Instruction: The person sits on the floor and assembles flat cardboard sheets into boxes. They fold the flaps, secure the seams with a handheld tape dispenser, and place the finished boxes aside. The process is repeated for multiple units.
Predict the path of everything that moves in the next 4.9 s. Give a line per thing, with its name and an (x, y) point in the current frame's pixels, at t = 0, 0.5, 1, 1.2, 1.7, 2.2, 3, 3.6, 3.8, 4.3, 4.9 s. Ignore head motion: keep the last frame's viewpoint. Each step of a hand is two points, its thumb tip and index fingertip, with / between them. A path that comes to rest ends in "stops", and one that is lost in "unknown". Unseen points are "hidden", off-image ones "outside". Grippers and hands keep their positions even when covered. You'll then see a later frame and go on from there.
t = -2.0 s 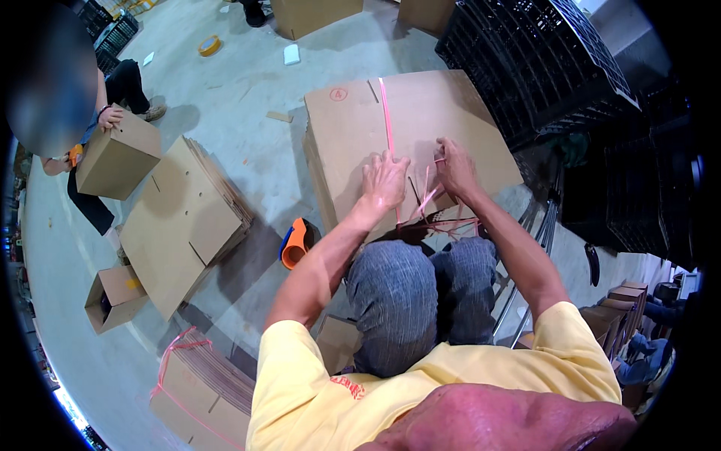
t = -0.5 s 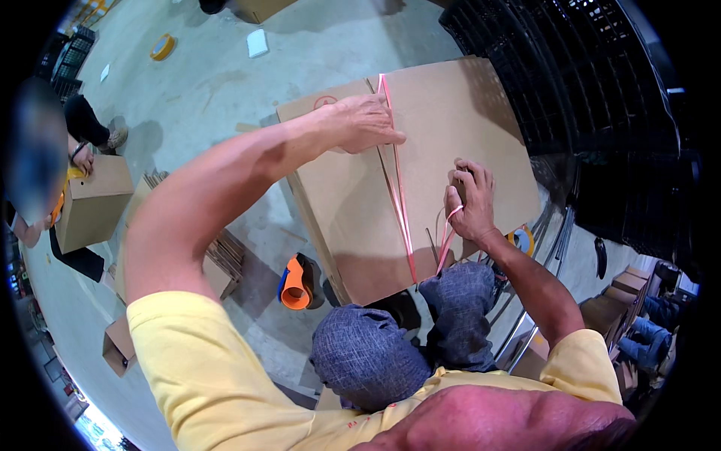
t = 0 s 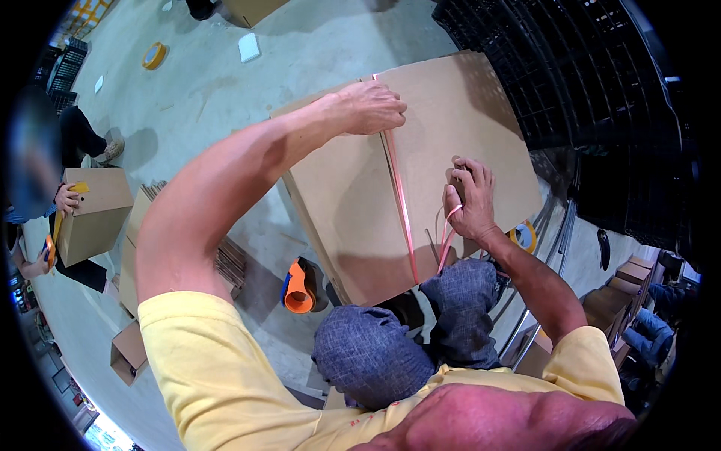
pink plastic strap: (399, 189) (364, 181) (356, 191) (361, 183) (332, 206) (342, 193) (334, 182) (328, 206) (330, 195) (335, 181) (337, 195)
left hand: (380, 120)/(382, 121) (325, 89)/(330, 80) (319, 153)/(332, 144) (388, 275)/(394, 254) (360, 281)/(365, 275) (344, 187)/(329, 174) (317, 150)/(313, 143) (309, 132)/(308, 112) (314, 135)/(312, 116) (308, 133)/(304, 115) (311, 132)/(307, 111)
right hand: (453, 190)/(455, 174) (449, 179)/(451, 162) (446, 170)/(447, 155) (439, 169)/(442, 152) (406, 242)/(403, 219) (398, 258)/(405, 220) (406, 258)/(413, 220) (507, 235)/(490, 224) (593, 318)/(596, 312) (476, 261)/(499, 233) (431, 262)/(432, 257)

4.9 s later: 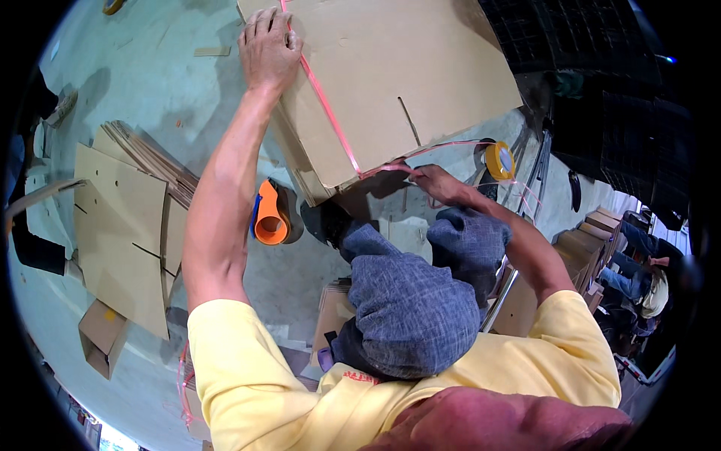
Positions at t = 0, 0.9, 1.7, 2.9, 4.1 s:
pink plastic strap: (319, 96) (353, 94) stops
brown cardboard box: (383, 68) (383, 68) (401, 60) (443, 51) (478, 61)
left hand: (291, 32)/(288, 13) (296, 33)/(256, 15) (331, 100)/(301, 79) (351, 66)/(321, 43) (341, 85)/(338, 65)
right hand: (414, 180)/(414, 176) (474, 124)/(484, 95) (459, 17)/(477, 9) (581, 51)/(575, 57) (622, 99)/(624, 118)

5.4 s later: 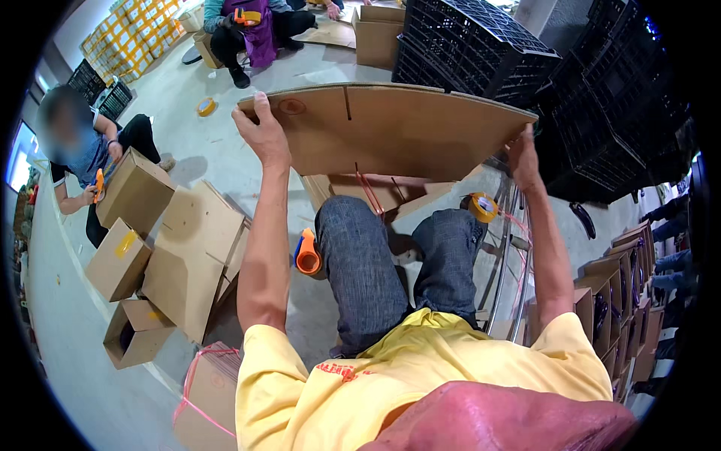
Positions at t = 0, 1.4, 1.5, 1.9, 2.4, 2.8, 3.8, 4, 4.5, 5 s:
brown cardboard box: (385, 130) (401, 107) (392, 106) (381, 116) (377, 107) (370, 114) (401, 118) (396, 116) (394, 115) (392, 131)
left hand: (260, 95)/(258, 102) (288, 94)/(289, 98) (280, 89)/(278, 90) (342, 95)/(321, 92) (343, 106)/(322, 107) (320, 102)/(295, 85) (425, 64)/(416, 65) (419, 97)/(411, 79) (413, 100)/(408, 78) (424, 102)/(408, 77)
right hand: (529, 124)/(507, 119) (491, 81)/(496, 86) (477, 66)/(483, 78) (404, 85)/(413, 79) (440, 71)/(429, 77) (434, 99)/(438, 93) (455, 113)/(462, 105) (450, 107)/(458, 91) (452, 108)/(456, 95) (467, 93)/(465, 98)

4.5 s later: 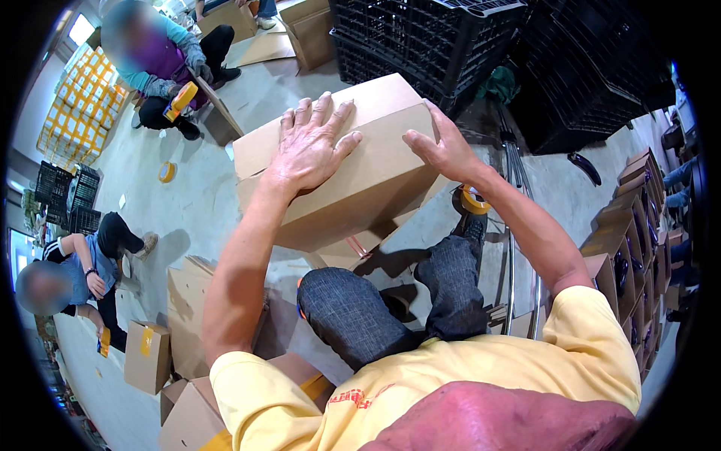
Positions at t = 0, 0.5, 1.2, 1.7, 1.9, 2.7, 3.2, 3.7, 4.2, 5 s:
brown cardboard box: (338, 163) (347, 172) (348, 170) (349, 170) (336, 177) (330, 187) stops
orange and blue tape dispenser: hidden hidden (307, 303) (292, 296) (242, 311) (356, 122) (378, 116) (378, 115) (377, 113) (399, 123)
left hand: (356, 136)/(344, 103) (367, 142)/(340, 108) (306, 311)/(292, 304) (294, 304)/(287, 291) (246, 316)/(240, 304) (361, 145)/(321, 108) (357, 143)/(320, 108) (366, 140)/(327, 106) (367, 138)/(328, 102) (353, 146)/(367, 99)
right hand: (407, 132)/(409, 104) (424, 91)/(423, 93) (424, 88)/(420, 96) (428, 97)/(431, 98) (410, 105)/(416, 101) (385, 126)/(381, 116) (390, 92)/(376, 123) (394, 82)/(391, 120) (383, 89)/(376, 108) (433, 85)/(432, 103)

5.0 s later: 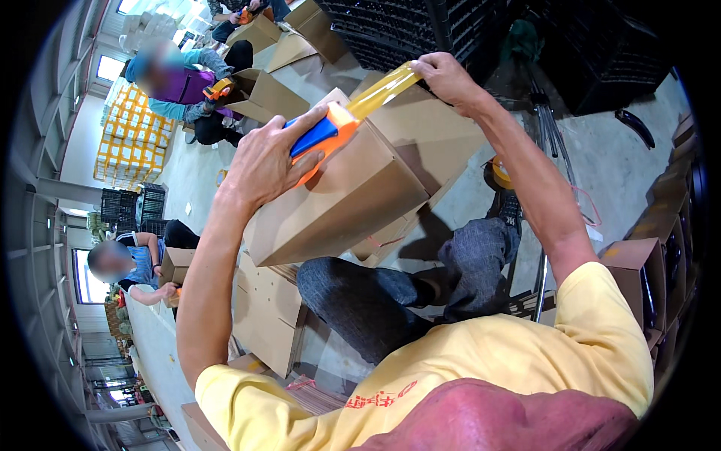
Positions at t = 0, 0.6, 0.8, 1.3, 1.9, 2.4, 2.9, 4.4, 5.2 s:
brown cardboard box: (336, 186) (336, 186) (336, 186) (336, 186) (323, 188) (324, 190) (336, 185) (356, 157) (375, 144)
orange and blue tape dispenser: (321, 136) (324, 137) (326, 139) (326, 137) (324, 142) (299, 167) (305, 159) (300, 237) (350, 277)
left hand: (318, 154)/(322, 108) (319, 154)/(324, 110) (318, 153)/(326, 108) (319, 156)/(327, 110) (331, 151)/(335, 108) (303, 182)/(311, 134) (309, 169)/(319, 131) (318, 244)/(302, 219) (353, 277)/(341, 269)
right hand: (410, 64)/(416, 83) (423, 85)/(423, 99) (392, 135)/(395, 144) (376, 73)/(365, 77) (362, 144)/(367, 115) (359, 150)/(360, 116) (350, 121)/(358, 98) (384, 81)/(385, 70) (413, 61)/(406, 61)

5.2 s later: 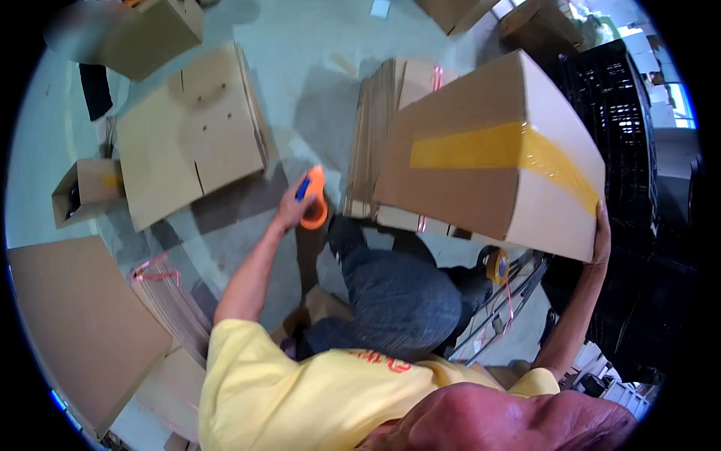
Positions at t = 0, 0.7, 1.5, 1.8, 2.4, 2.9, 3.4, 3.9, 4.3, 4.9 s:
brown cardboard box: (496, 158) (506, 164) (568, 274) (585, 314) (587, 430) outside hidden hidden hidden hidden
flat brown cardboard sheet: (419, 85) (419, 85) (419, 85) (419, 85) (419, 85) (419, 85) (448, 148) (468, 162) (525, 173) (642, 223)
left hand: (314, 200)/(305, 176) (412, 89)/(426, 79) (555, 209)/(559, 196) (556, 321)/(566, 319) (540, 322)/(556, 315) (517, 225)/(525, 207) (364, 184)/(347, 165) (400, 189)/(379, 154) (396, 194)/(387, 161) (468, 79)/(444, 54)
right hand: (596, 200)/(586, 182) (581, 188)/(577, 166) (637, 312)/(662, 298) (555, 331)/(574, 314) unknown

